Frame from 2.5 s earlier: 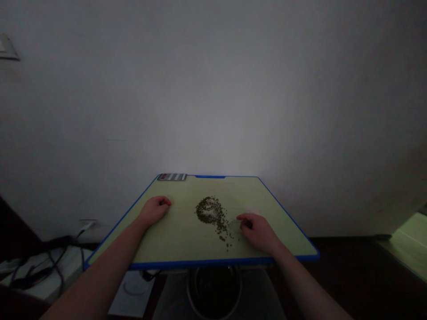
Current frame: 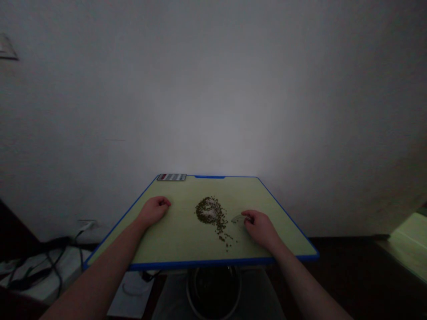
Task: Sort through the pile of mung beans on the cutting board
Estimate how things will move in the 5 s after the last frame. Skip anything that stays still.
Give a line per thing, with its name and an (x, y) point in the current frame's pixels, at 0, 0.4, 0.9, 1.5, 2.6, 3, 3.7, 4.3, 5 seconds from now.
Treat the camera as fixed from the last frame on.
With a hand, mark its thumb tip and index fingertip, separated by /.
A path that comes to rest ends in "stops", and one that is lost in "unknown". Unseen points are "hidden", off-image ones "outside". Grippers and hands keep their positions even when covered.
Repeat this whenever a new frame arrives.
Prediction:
clear plastic scraper: (239, 223) (238, 224) (234, 223) (239, 221) (232, 220) (240, 222) (235, 219) (247, 219) (248, 209)
right hand: (247, 221)/(241, 214) (245, 220)/(239, 213) (241, 221)/(234, 215) (248, 219)/(242, 213) (239, 218)/(234, 212) (248, 220)/(242, 214) (241, 217)/(236, 211) (255, 217)/(249, 210) (255, 207)/(250, 201)

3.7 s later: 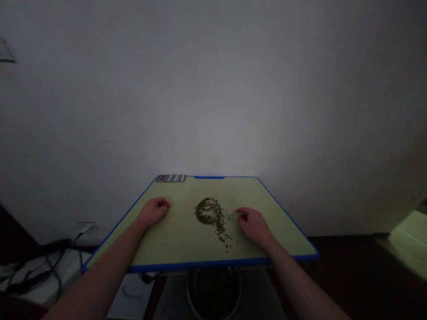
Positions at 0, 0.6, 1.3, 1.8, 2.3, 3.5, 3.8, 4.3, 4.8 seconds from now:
clear plastic scraper: (234, 220) (247, 219) (247, 209) (241, 208) (235, 211) (238, 216) (239, 223) (241, 228) (232, 235)
right hand: (241, 218)/(236, 211) (254, 217)/(249, 210) (254, 207)/(249, 201) (249, 205)/(243, 201) (242, 208)/(236, 203) (246, 214)/(238, 209) (249, 220)/(239, 216) (251, 225)/(242, 220) (241, 230)/(233, 223)

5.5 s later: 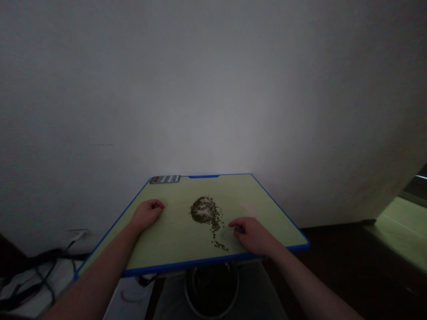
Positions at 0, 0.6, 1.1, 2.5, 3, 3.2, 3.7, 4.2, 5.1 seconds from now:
clear plastic scraper: (228, 236) (227, 247) (225, 248) (220, 244) (220, 248) (221, 233) (210, 240) (215, 247) (224, 226)
right hand: (238, 232)/(230, 226) (240, 244)/(229, 236) (238, 246)/(228, 239) (230, 239)/(219, 235) (231, 243)/(220, 238) (227, 230)/(218, 226) (220, 234)/(209, 232) (225, 240)/(213, 239) (231, 221)/(223, 217)

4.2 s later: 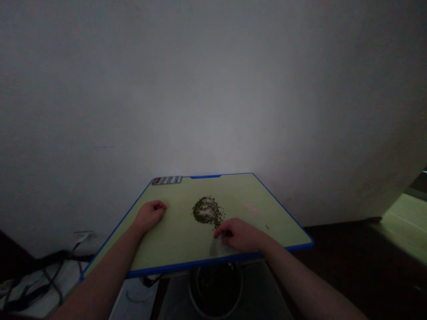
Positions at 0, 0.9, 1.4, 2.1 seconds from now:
clear plastic scraper: (218, 247) (226, 226) (215, 231) (219, 244)
right hand: (227, 241)/(215, 239) (233, 221)/(225, 217) (224, 226)/(213, 221) (231, 237)/(219, 234)

